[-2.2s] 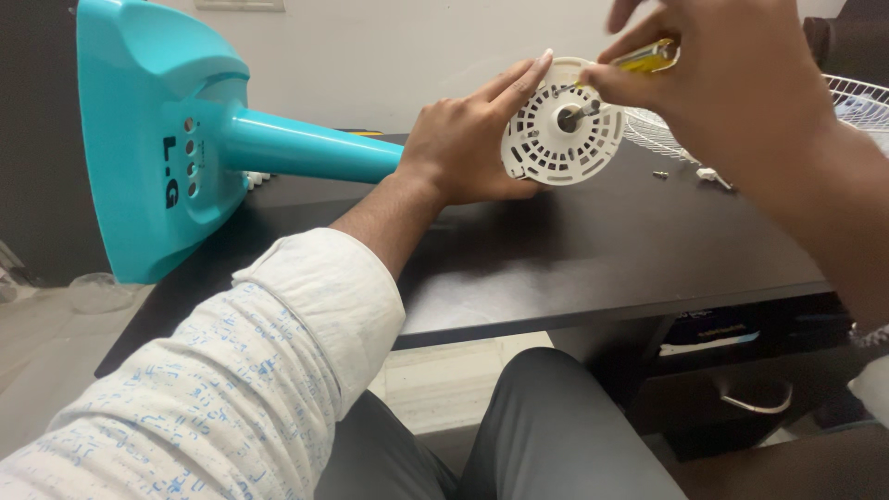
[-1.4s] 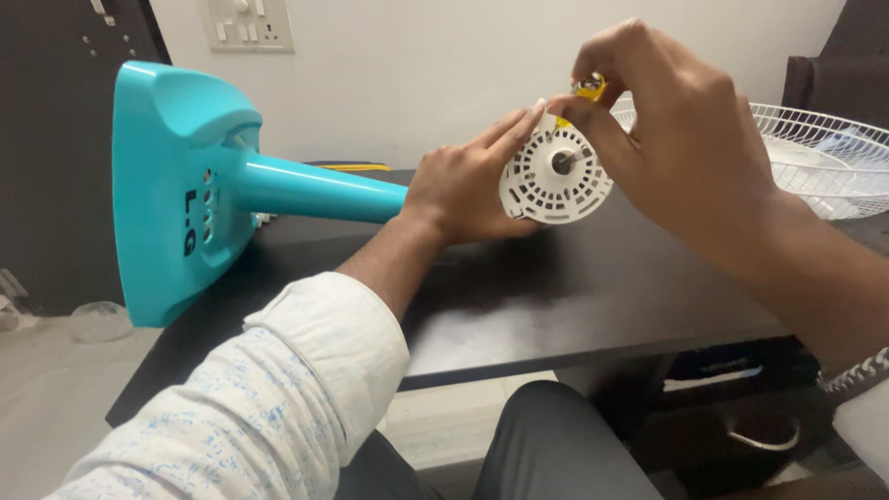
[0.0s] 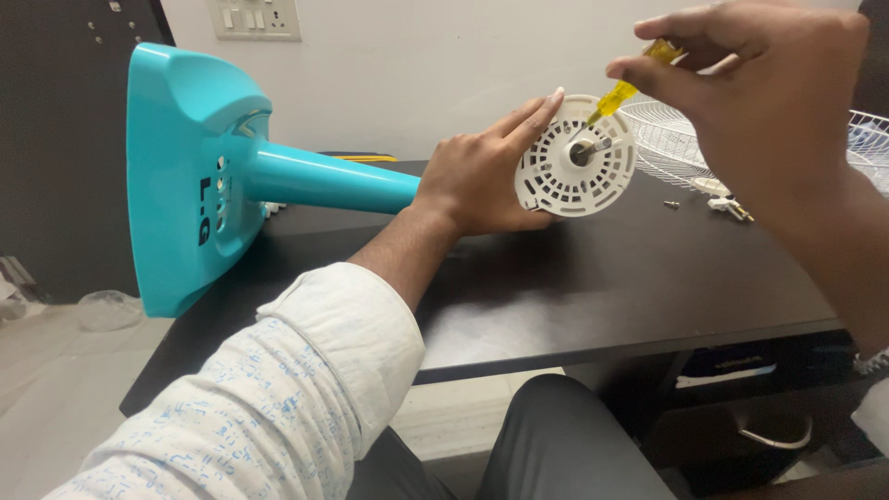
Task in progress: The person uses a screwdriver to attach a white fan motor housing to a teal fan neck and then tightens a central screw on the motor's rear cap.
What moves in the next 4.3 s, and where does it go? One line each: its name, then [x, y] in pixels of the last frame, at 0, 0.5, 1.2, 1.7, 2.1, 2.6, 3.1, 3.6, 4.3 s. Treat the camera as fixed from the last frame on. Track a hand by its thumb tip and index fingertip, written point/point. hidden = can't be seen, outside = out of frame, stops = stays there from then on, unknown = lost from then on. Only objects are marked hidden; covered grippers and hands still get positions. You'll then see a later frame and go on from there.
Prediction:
yellow screwdriver: [625, 89] [611, 94] [654, 81] [646, 85] [634, 86] [609, 84] [601, 89] [599, 76] [589, 82]
right hand: [635, 64]/[653, 33] [583, 114]/[598, 84] [622, 73]/[627, 74] [615, 82]/[624, 79] [595, 95]/[632, 48] [611, 62]/[629, 28] [616, 64]/[602, 38] [596, 72]/[593, 25] [579, 86]/[585, 52]

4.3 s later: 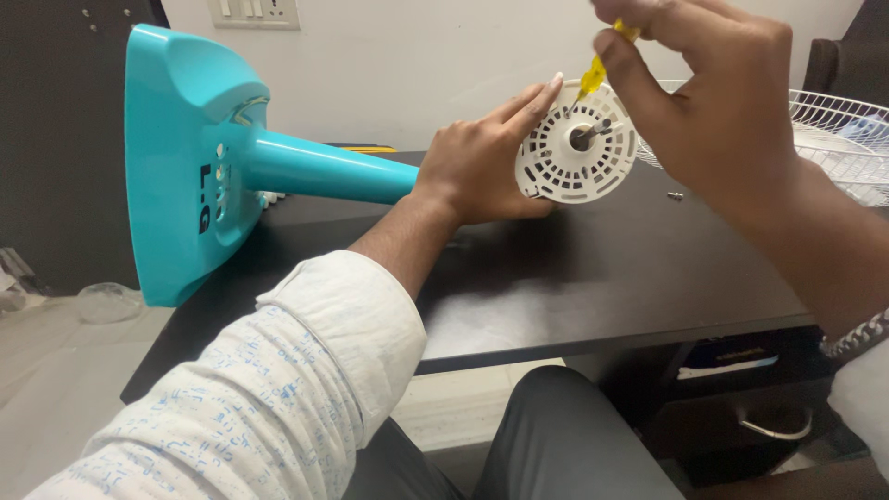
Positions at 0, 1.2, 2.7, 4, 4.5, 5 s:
yellow screwdriver: [600, 65] [615, 64] [630, 118] [619, 118] [635, 108] [641, 103]
right hand: [590, 69]/[597, 34] [646, 44]/[635, 10] [624, 131]/[627, 84] [608, 136]/[629, 103] [649, 114]/[640, 62] [647, 95]/[661, 43]

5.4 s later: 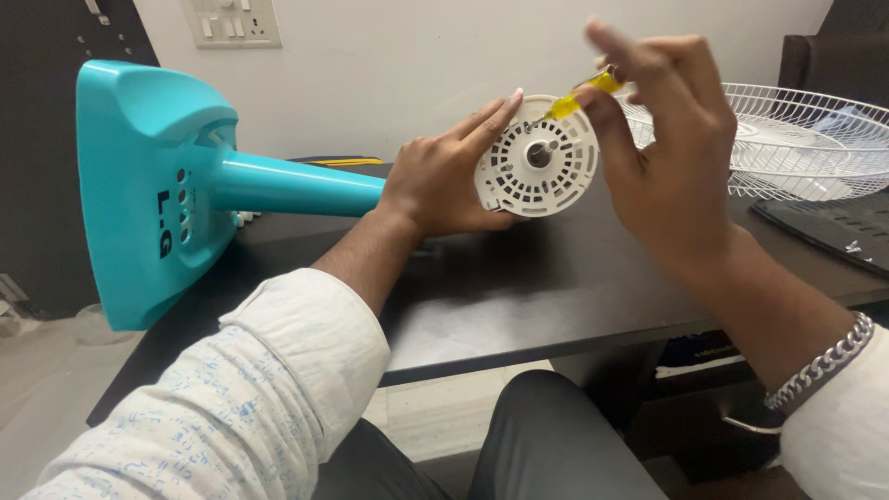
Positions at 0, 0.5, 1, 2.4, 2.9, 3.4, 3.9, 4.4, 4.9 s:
yellow screwdriver: [581, 96] [586, 84] [579, 91] [575, 105] [586, 81] [578, 103] [606, 61] [554, 106] [558, 98]
right hand: [584, 92]/[596, 40] [585, 76]/[598, 28] [565, 94]/[568, 49] [568, 113]/[570, 77] [570, 95]/[587, 37] [594, 114]/[582, 73] [560, 85]/[579, 76] [530, 138]/[555, 97] [536, 141]/[544, 99]

